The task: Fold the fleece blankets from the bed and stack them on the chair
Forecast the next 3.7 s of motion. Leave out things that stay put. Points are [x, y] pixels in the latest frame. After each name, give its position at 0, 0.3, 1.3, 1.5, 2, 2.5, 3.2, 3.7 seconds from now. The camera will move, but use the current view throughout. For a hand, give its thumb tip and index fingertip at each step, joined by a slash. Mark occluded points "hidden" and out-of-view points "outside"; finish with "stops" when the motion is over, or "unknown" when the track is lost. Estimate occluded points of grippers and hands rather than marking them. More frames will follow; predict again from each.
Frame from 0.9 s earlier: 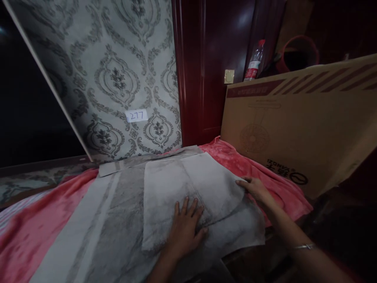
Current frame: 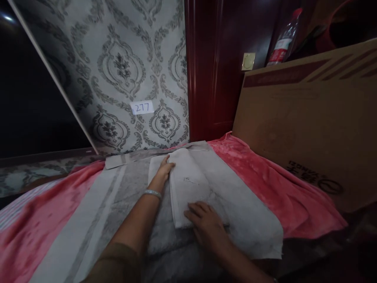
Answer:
small light gray fleece blanket: [187, 195] [182, 198] [181, 198] [177, 201] [179, 198] stops
left hand: [176, 162]/[170, 155] [167, 165]/[165, 160] [162, 165]/[164, 160] [160, 158]/[160, 154] [177, 167]/[174, 160] [190, 168]/[188, 161] [190, 168]/[188, 160] [162, 204]/[170, 193]
right hand: [199, 226]/[183, 215] [187, 234]/[172, 223] [174, 246]/[166, 228] [181, 214]/[175, 199] [176, 213]/[173, 192] [176, 223]/[173, 198] [179, 223]/[171, 206] [188, 230]/[179, 223]

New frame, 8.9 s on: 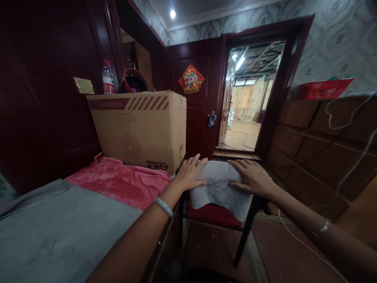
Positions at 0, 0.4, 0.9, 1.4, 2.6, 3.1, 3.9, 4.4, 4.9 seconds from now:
large gray striped fleece blanket: [59, 230] [59, 230] [59, 230] [59, 230] outside outside outside outside outside
left hand: [205, 183]/[206, 160] [133, 213]/[134, 189] unknown
right hand: [228, 183]/[226, 161] [230, 187]/[225, 164] [117, 272]/[99, 275] outside [140, 223]/[144, 219] [138, 218]/[142, 218] [44, 261]/[40, 251] [45, 224]/[49, 215] [49, 203]/[56, 191]

